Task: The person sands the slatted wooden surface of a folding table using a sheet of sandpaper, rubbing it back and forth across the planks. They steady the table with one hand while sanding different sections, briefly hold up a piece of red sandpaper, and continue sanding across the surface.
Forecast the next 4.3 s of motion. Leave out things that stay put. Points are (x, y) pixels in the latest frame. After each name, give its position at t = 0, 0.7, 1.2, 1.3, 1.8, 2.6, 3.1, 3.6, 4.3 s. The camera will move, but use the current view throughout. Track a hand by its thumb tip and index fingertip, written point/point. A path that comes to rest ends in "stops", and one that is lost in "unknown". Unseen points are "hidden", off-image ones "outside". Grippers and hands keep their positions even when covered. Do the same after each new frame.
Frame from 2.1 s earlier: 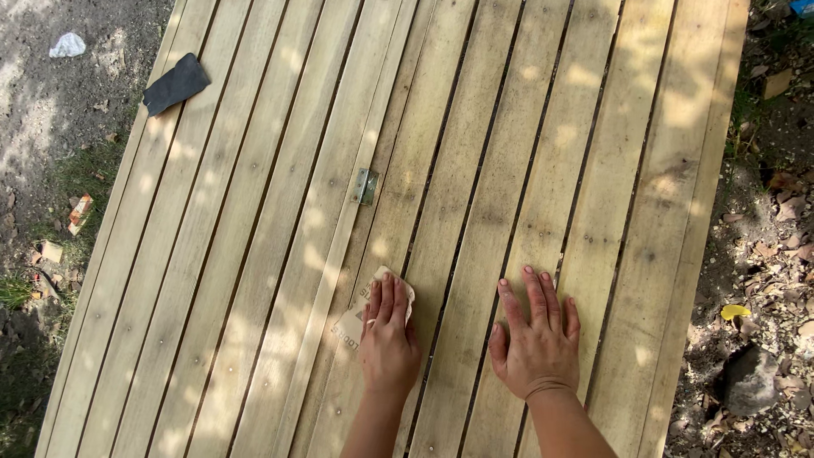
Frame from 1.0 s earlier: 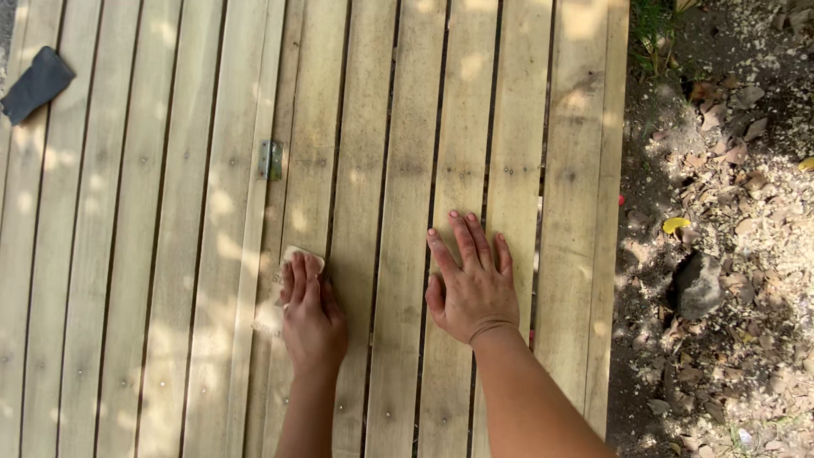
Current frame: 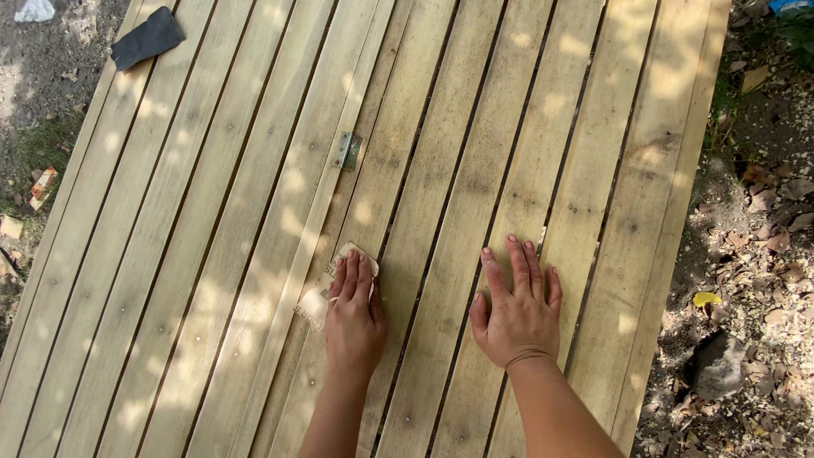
red sandpaper sheet with beige printed backing: (337, 285) (330, 272) (306, 351) (320, 300) (300, 344) (310, 346) (328, 276) (328, 268) (272, 434)
left hand: (369, 282)/(363, 248) (362, 269)/(344, 230) (333, 338)/(312, 310) (352, 289)/(332, 260) (332, 328)/(311, 296) (337, 339)/(305, 303) (363, 283)/(338, 243) (358, 268)/(330, 228) (298, 402)/(295, 387)
right hand: (482, 295)/(486, 250) (467, 276)/(473, 233) (437, 195)/(428, 159) (439, 197)/(429, 162) (438, 196)/(428, 162) (440, 194)/(430, 159) (445, 190)/(436, 155) (437, 189)/(429, 155) (434, 245)/(435, 174)

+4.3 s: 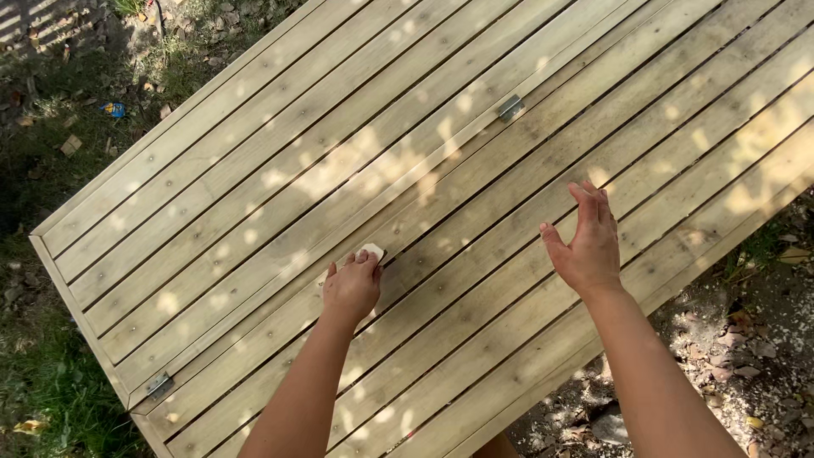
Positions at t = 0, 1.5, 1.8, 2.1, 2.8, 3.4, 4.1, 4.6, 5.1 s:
red sandpaper sheet with beige printed backing: (352, 266) (647, 135) (626, 150) (575, 99) (529, 145) (540, 154) (416, 214) (469, 179) (497, 164)
right hand: (540, 220)/(572, 179) (659, 225)/(646, 105) (544, 208)/(654, 141) (519, 179)/(693, 139) (544, 207)/(635, 44) (595, 187)/(569, 133) (530, 194)/(549, 170) (529, 225)/(548, 192) (530, 232)/(547, 201)

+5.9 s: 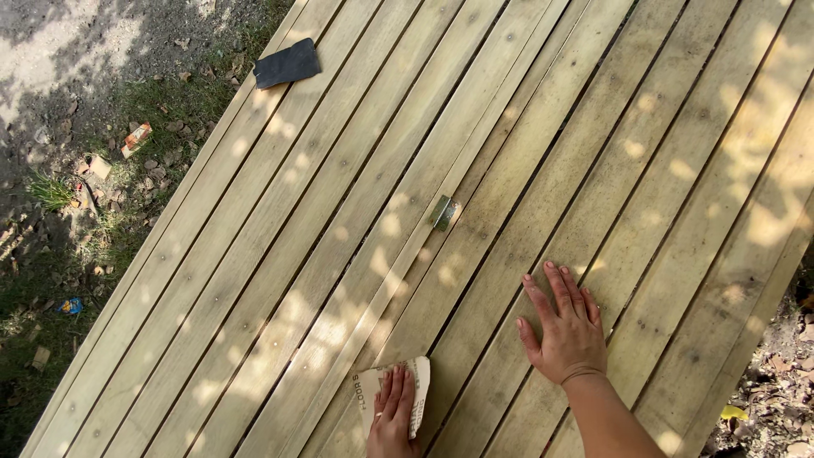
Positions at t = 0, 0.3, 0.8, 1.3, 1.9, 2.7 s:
red sandpaper sheet with beige printed backing: (392, 396) (434, 263) (427, 286) (384, 393) (412, 353) (452, 262)
left hand: (402, 409)/(412, 350) (445, 274)/(447, 229) (444, 285)/(423, 242) (426, 384)/(397, 345) (436, 356)/(425, 309) (471, 274)/(471, 229)

